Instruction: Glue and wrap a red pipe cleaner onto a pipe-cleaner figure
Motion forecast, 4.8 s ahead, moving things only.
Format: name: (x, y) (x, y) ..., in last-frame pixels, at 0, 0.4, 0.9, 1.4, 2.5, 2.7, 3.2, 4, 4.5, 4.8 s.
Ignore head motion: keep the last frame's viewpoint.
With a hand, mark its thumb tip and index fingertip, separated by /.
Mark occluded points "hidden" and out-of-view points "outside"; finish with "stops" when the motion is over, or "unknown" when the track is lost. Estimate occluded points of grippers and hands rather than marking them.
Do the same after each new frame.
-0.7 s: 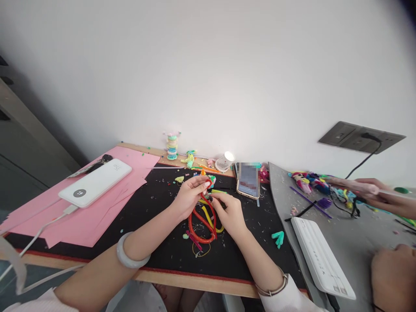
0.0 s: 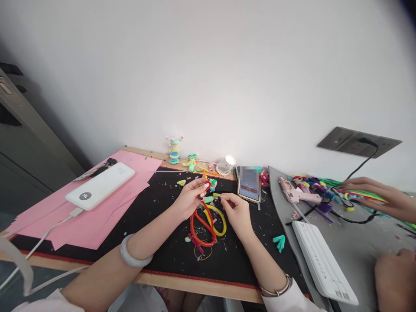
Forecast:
red pipe cleaner: (199, 201) (197, 208) (196, 207) (197, 206) (197, 206) (198, 206) (205, 205) (238, 201) (243, 197) (238, 192)
left hand: (210, 186)/(208, 181) (209, 186)/(208, 181) (210, 184)/(208, 179) (210, 184)/(209, 180) (210, 186)/(209, 180) (210, 186)/(210, 181) (209, 186)/(210, 179) (217, 193)/(216, 188) (219, 198)/(218, 185) (218, 197)/(220, 192)
right hand: (223, 198)/(220, 201) (225, 197)/(226, 207) (225, 195)/(225, 207) (229, 194)/(228, 207) (229, 192)/(229, 205) (228, 192)/(229, 204) (220, 201)/(220, 205) (223, 196)/(225, 204) (226, 194)/(227, 195) (224, 197)/(224, 197)

